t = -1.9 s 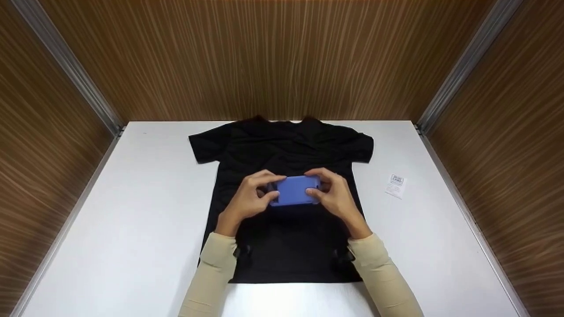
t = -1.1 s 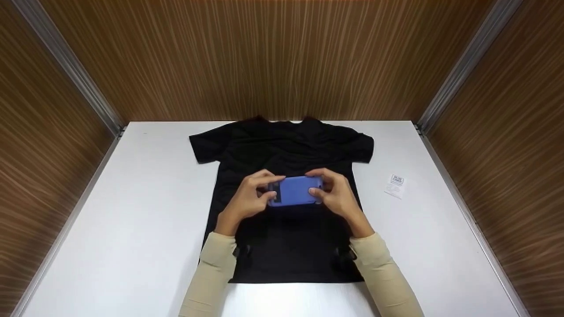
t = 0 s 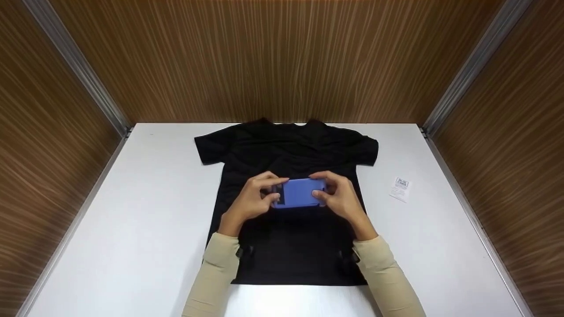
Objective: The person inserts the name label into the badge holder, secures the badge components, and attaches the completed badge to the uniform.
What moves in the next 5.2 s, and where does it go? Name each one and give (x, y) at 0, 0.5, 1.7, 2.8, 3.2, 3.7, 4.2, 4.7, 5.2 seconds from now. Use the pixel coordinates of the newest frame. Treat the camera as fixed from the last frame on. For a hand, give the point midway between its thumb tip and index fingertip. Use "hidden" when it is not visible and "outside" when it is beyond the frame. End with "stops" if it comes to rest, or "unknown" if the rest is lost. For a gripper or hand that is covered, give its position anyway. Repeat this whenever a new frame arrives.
blue badge holder frame with clear window: (293, 194) (293, 194) (290, 193) (286, 192) (286, 192) (282, 191) (280, 191) stops
blue badge holder back plate: (305, 192) (305, 192) (307, 192) (310, 190) (312, 190) (316, 189) (318, 189) (321, 189) (324, 188)
left hand: (288, 186) (288, 186) (286, 185) (282, 185) (281, 184) (278, 184) (276, 184) (275, 182) (272, 180)
right hand: (317, 183) (316, 183) (318, 183) (322, 183) (323, 182) (328, 181) (330, 181) (331, 182) (336, 180)

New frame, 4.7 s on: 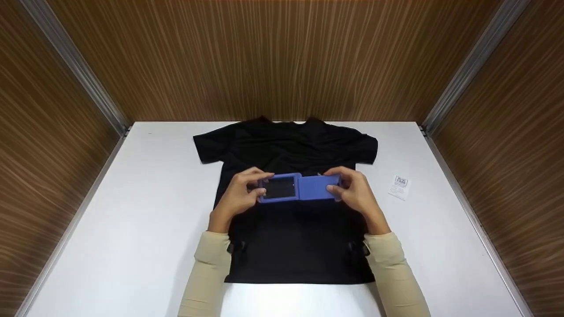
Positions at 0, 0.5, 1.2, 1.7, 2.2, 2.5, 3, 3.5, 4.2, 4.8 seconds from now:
blue badge holder back plate: (320, 188) (323, 187) (326, 188) (329, 192) (330, 197) stops
right hand: (331, 180) (335, 179) (337, 181) (338, 185) (340, 190) stops

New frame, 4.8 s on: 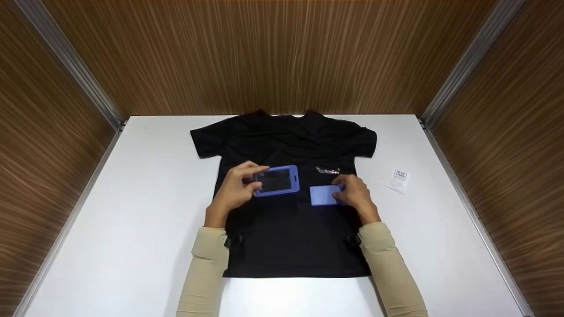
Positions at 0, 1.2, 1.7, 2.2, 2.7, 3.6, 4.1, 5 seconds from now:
right hand: (339, 188) (344, 183) (349, 178) (356, 177) (370, 173) (395, 173) (400, 174) (402, 174)

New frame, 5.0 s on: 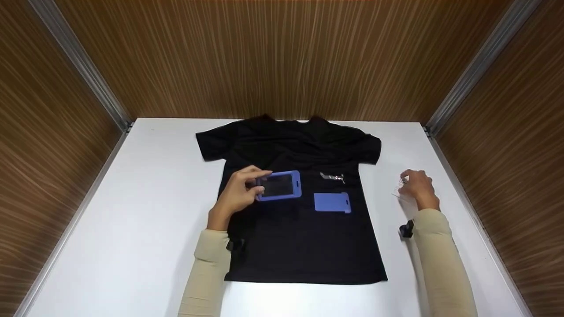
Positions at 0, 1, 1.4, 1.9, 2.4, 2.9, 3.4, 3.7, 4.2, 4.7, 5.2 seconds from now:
white printed name label: (399, 192) (399, 191) (396, 188) (390, 183) (375, 175) (360, 176) (352, 178) (348, 178) (343, 179) (336, 180) (330, 183)
right hand: (406, 181) (405, 185) (400, 181) (395, 175) (383, 168) (368, 170) (359, 171) (356, 172) (351, 174) (344, 174) (338, 176)

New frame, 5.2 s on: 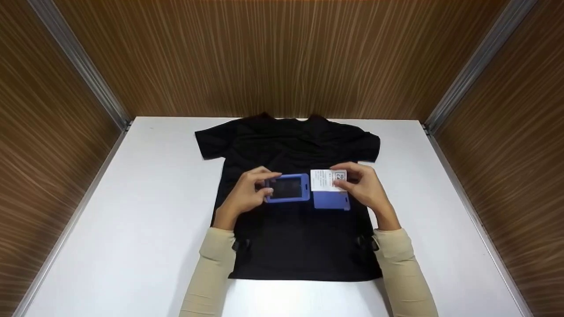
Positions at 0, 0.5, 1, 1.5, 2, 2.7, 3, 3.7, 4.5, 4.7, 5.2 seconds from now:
blue badge holder frame with clear window: (286, 188) (288, 189) (291, 190) (293, 191) (295, 193) (298, 196) (298, 195) (296, 195) stops
white printed name label: (329, 180) (320, 184) (313, 188) (309, 190) (304, 192) (298, 195) (297, 195) (295, 195) stops
left hand: (281, 180) (283, 181) (285, 182) (288, 183) (290, 185) (294, 187) (293, 187) (292, 187) stops
right hand: (337, 174) (329, 178) (321, 182) (316, 184) (311, 186) (306, 189) (305, 190) (307, 188) (309, 188) (310, 188) (317, 181)

